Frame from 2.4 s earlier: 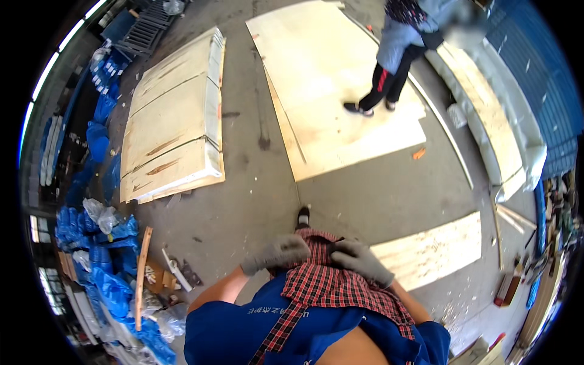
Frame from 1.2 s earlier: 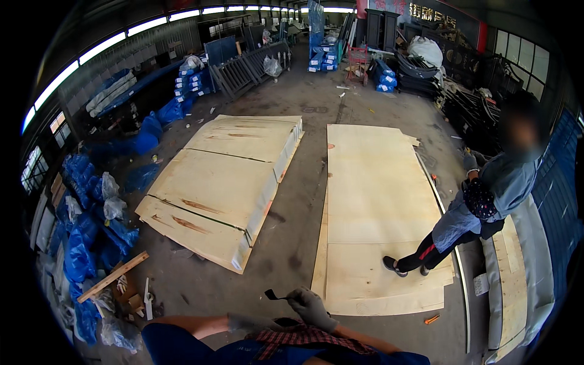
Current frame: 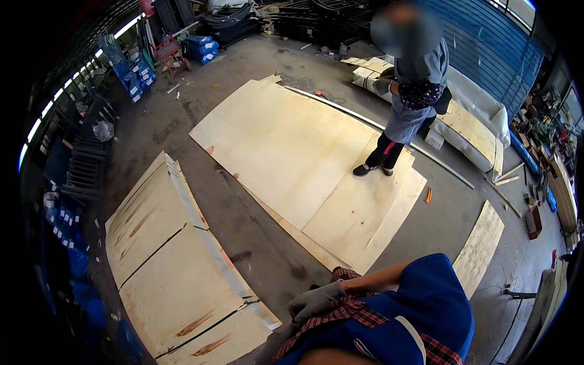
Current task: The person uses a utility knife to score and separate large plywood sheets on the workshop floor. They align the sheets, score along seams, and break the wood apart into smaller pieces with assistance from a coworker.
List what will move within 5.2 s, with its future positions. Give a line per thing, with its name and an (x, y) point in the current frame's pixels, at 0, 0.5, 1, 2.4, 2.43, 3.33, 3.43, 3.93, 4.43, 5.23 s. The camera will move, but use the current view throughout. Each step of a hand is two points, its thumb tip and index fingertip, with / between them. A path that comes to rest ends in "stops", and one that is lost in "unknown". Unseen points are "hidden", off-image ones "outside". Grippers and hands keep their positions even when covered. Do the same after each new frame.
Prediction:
right hand: (298, 323)/(300, 322) (266, 292)/(268, 293) (243, 243)/(248, 245) (318, 249)/(307, 254) (317, 241)/(307, 247) (316, 264)/(305, 262) (313, 246)/(302, 247) (356, 252)/(346, 253) (426, 214)/(420, 218) (427, 201)/(427, 206)

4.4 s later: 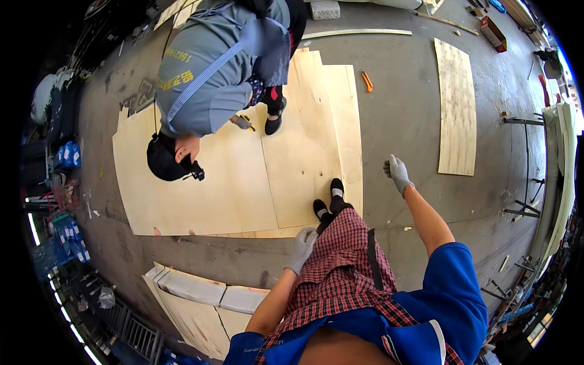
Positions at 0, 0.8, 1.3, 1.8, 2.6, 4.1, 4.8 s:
orange utility knife: (367, 81) (367, 81) (366, 86) (358, 125) (288, 210) (272, 185) (278, 171)
left hand: (314, 233)/(313, 231) (418, 145)/(417, 145) (423, 141)/(422, 137) (419, 149)/(417, 148) (317, 239)/(318, 236) (275, 239)/(275, 238) (270, 237)/(271, 235)
right hand: (391, 155)/(386, 163) (371, 93)/(375, 96) (364, 92)/(368, 92) (360, 132)/(363, 138) (299, 206)/(300, 202) (275, 178)/(276, 180) (280, 165)/(284, 163)

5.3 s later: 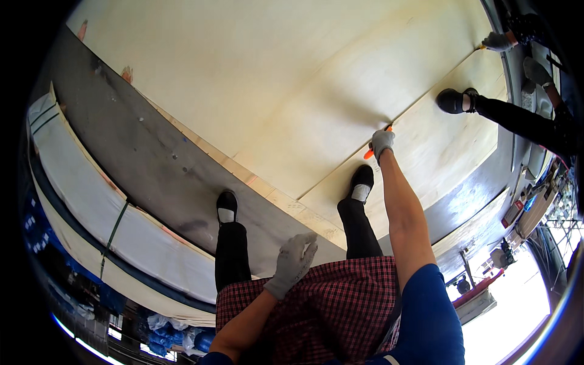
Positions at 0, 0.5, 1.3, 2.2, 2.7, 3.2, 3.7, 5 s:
orange utility knife: (380, 142) (350, 161) (289, 210) (344, 164) (358, 154) (362, 151) (370, 142) (277, 221)
left hand: (314, 244)/(313, 237) (287, 261)/(287, 255) (276, 268)/(276, 260) (300, 263)/(297, 254) (310, 261)/(308, 255) (312, 260)/(311, 253) (313, 260)/(312, 252) (287, 267)/(286, 259)
right hand: (380, 131)/(383, 134) (351, 148)/(354, 151) (289, 202)/(294, 203) (348, 154)/(347, 156) (359, 143)/(359, 146) (363, 140)/(363, 143) (368, 134)/(371, 135) (276, 214)/(282, 216)

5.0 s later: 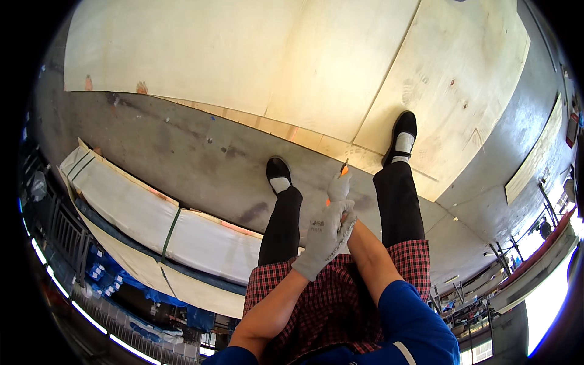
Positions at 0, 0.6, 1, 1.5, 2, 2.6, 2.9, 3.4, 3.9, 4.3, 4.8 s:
orange utility knife: (339, 180) (397, 71) (400, 67) (373, 124) (345, 171) (400, 169) (444, 225) (386, 300) (400, 296) (417, 274) (448, 217)
left hand: (351, 216)/(349, 207) (378, 203)/(372, 198) (381, 195)/(375, 189) (362, 198)/(357, 191) (354, 209)/(349, 200) (316, 242)/(313, 232) (284, 276)/(280, 262) (225, 304)/(217, 289) (312, 332)/(304, 315) (364, 331)/(358, 315) (317, 291)/(309, 272)
right hand: (336, 173)/(344, 173) (392, 58)/(396, 63) (395, 56)/(401, 60) (369, 112)/(376, 115) (344, 162)/(350, 163) (397, 160)/(399, 160) (445, 216)/(444, 216) (382, 297)/(379, 297) (408, 288)/(404, 287) (429, 264)/(423, 261) (453, 202)/(450, 199)

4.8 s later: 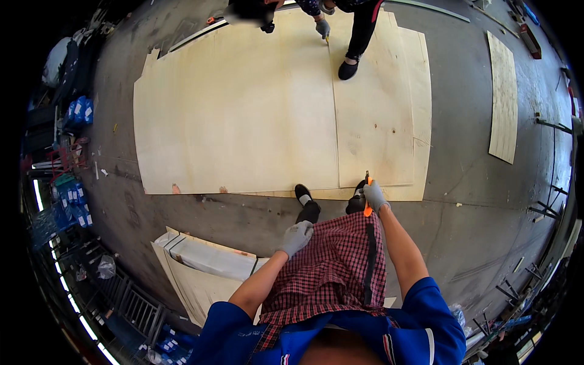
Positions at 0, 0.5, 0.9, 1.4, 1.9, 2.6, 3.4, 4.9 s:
orange utility knife: (369, 193) (343, 122) (343, 90) (343, 82) (344, 88) (347, 150) (346, 198) (408, 199)
left hand: (311, 229)/(309, 226) (330, 211)/(329, 209) (350, 183)/(349, 183) (343, 174)/(343, 174) (340, 173)/(340, 173) (320, 194)/(319, 193) (315, 202)/(313, 199) (319, 242)/(316, 239)
right hand: (365, 185)/(365, 185) (340, 116)/(341, 119) (338, 84)/(341, 87) (339, 79)/(341, 80) (342, 86)/(342, 87) (344, 142)/(350, 144) (343, 193)/(347, 196) (402, 197)/(411, 198)

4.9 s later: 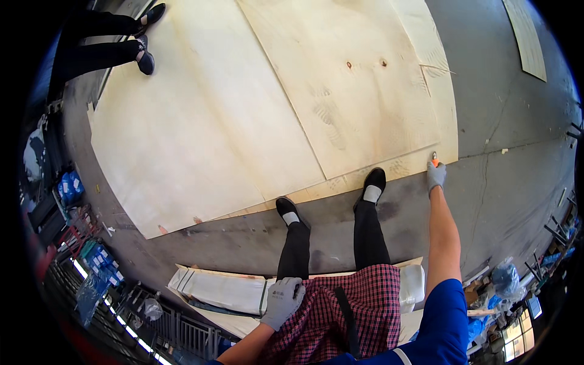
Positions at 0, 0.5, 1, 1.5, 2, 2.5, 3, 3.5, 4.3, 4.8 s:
narrow plywood sheet with knots and pink patches: (342, 64) (333, 60) (331, 62) (231, 83) (216, 90) (238, 91) (238, 91) (231, 112) (225, 108) (230, 102)
left hand: (303, 287)/(300, 282) (312, 280)/(307, 276) (328, 211)/(310, 198) (209, 255)/(259, 218) (218, 220)/(211, 209) (220, 211)/(210, 204) (294, 283)/(288, 270) stops
right hand: (426, 160)/(438, 159) (423, 135)/(421, 140) (428, 197)/(430, 186) (305, 281)/(297, 261) (266, 273)/(259, 254) (340, 262)/(348, 243) (352, 177)/(356, 170) (328, 183)/(333, 180) (312, 182)/(313, 187) (318, 179)/(318, 182)

